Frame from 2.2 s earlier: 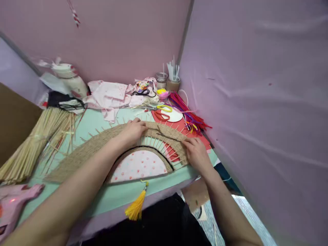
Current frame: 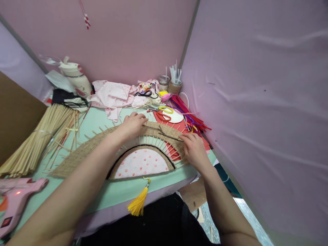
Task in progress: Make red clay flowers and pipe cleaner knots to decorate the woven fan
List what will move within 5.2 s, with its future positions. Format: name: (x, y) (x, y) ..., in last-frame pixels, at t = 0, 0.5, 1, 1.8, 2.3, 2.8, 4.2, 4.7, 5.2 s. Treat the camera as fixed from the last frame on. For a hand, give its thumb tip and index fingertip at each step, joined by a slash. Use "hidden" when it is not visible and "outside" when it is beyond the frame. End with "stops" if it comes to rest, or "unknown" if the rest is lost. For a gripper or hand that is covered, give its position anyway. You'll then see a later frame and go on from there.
pink hot glue gun: (17, 195) (17, 195) (17, 195) (17, 195) (17, 195) (17, 195) outside (4, 207) (12, 195)
bundle of bamboo sticks: (38, 137) (38, 137) (38, 137) (38, 137) (38, 137) (38, 137) (55, 137) (50, 131) (50, 131)
left hand: (141, 126)/(148, 121) (118, 131)/(126, 124) (127, 141)/(133, 137) (135, 138)/(138, 135) outside/(300, 224) (180, 158)/(193, 152) (8, 223)/outside (14, 215)/(19, 212) (91, 184)/(81, 173)
right hand: (185, 142)/(178, 137) (168, 136)/(164, 133) (159, 128)/(153, 122) (155, 158)/(152, 143) (218, 150)/(203, 133) (176, 169)/(168, 150) (39, 138)/(38, 140) (87, 129)/(67, 118) (171, 130)/(168, 125)

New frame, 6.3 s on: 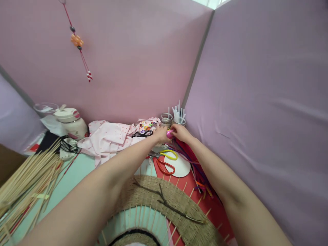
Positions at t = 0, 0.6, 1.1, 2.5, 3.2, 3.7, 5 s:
pink clay packet: (170, 134) (171, 129) (172, 127) (150, 129) (152, 130) (149, 132) (130, 137)
yellow clay packet: (169, 128) (169, 128) (167, 134) (148, 121) (150, 121) (149, 125) (135, 129)
red clay packet: hidden hidden hidden (165, 136) (168, 127) hidden (130, 245)
left hand: (172, 142)/(168, 130) (167, 134)/(168, 125) (166, 132)/(165, 129) (154, 123)/(151, 123) (157, 123)/(154, 124) (152, 128)/(147, 122) (134, 244)/(135, 223)
right hand: (171, 132)/(170, 130) (175, 128)/(174, 127) (175, 126)/(177, 127) (161, 131)/(161, 129) (168, 130)/(166, 124) unknown

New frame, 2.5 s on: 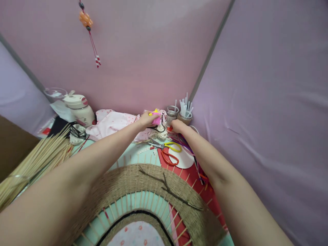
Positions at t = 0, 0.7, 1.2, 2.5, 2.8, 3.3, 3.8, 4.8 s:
pink clay packet: (156, 120) (158, 121) (155, 123) (137, 126) stops
yellow clay packet: (154, 112) (156, 112) (155, 117) (142, 119) stops
red clay packet: (170, 128) (174, 119) hidden (139, 222) (129, 218) (131, 206) (127, 203) (126, 218)
left hand: (161, 114)/(157, 114) (163, 115)/(160, 115) (158, 120)/(154, 113) (142, 221)/(143, 204) (133, 213)/(132, 201) (139, 220)/(132, 230) (130, 215)/(129, 233) (135, 226)/(128, 191)
right hand: (166, 123)/(166, 121) (174, 123)/(172, 116) unknown

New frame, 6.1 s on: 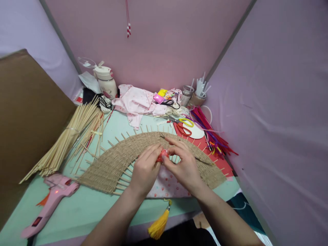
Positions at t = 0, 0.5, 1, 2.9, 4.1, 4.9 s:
red clay packet: (163, 155) (163, 154) (163, 156) (121, 128) (118, 128) (118, 128)
small red clay piece: hidden hidden hidden (167, 130) (162, 147) (170, 152)
left hand: (158, 157)/(164, 148) (156, 156)/(162, 147) (157, 159)/(163, 147) (125, 128)/(123, 119) (162, 147)/(159, 145) (167, 150)/(164, 151)
right hand: (165, 155)/(165, 157) (169, 152)/(169, 154) (173, 154)/(169, 149) (169, 134)/(170, 134) (166, 147)/(165, 148) (170, 154)/(169, 152)

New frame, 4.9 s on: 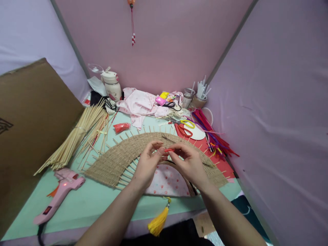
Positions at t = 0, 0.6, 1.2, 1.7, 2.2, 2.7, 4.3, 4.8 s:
red clay packet: (121, 128) (121, 128) (121, 128) (121, 128) (121, 128) (121, 128) (125, 120) (125, 120)
small red clay piece: (169, 150) (171, 152) (163, 156) (158, 147) (148, 144) (131, 137) hidden hidden
red clay lump: hidden hidden (172, 156) (190, 149) (165, 135) (143, 129) hidden hidden
left hand: (166, 148)/(164, 149) (168, 150)/(165, 148) (165, 157)/(164, 155) (159, 146)/(160, 148) (150, 143)/(148, 144) (129, 130)/(131, 134) (128, 123)/(126, 117) (128, 122)/(126, 119)
right hand: (169, 151)/(168, 150) (170, 153)/(168, 152) (168, 159)/(171, 159) (189, 148)/(190, 148) (165, 136)/(165, 132) (140, 129)/(143, 129) (131, 117)/(132, 117) (129, 116)/(127, 114)

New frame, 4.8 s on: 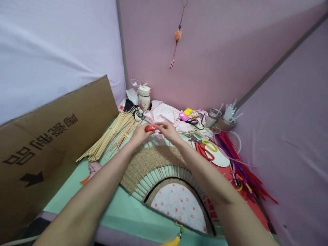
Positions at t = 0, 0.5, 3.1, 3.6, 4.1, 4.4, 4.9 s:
small red clay piece: hidden hidden hidden hidden hidden (170, 173) (178, 172)
left hand: (153, 131)/(151, 128) (154, 126)/(155, 120) (169, 154)/(191, 158) unknown
right hand: (156, 126)/(154, 124) (169, 122)/(166, 121) (164, 208)/(173, 158) (164, 198)/(176, 154) (157, 207)/(166, 156) (195, 172)/(188, 158) (179, 174)/(178, 172)

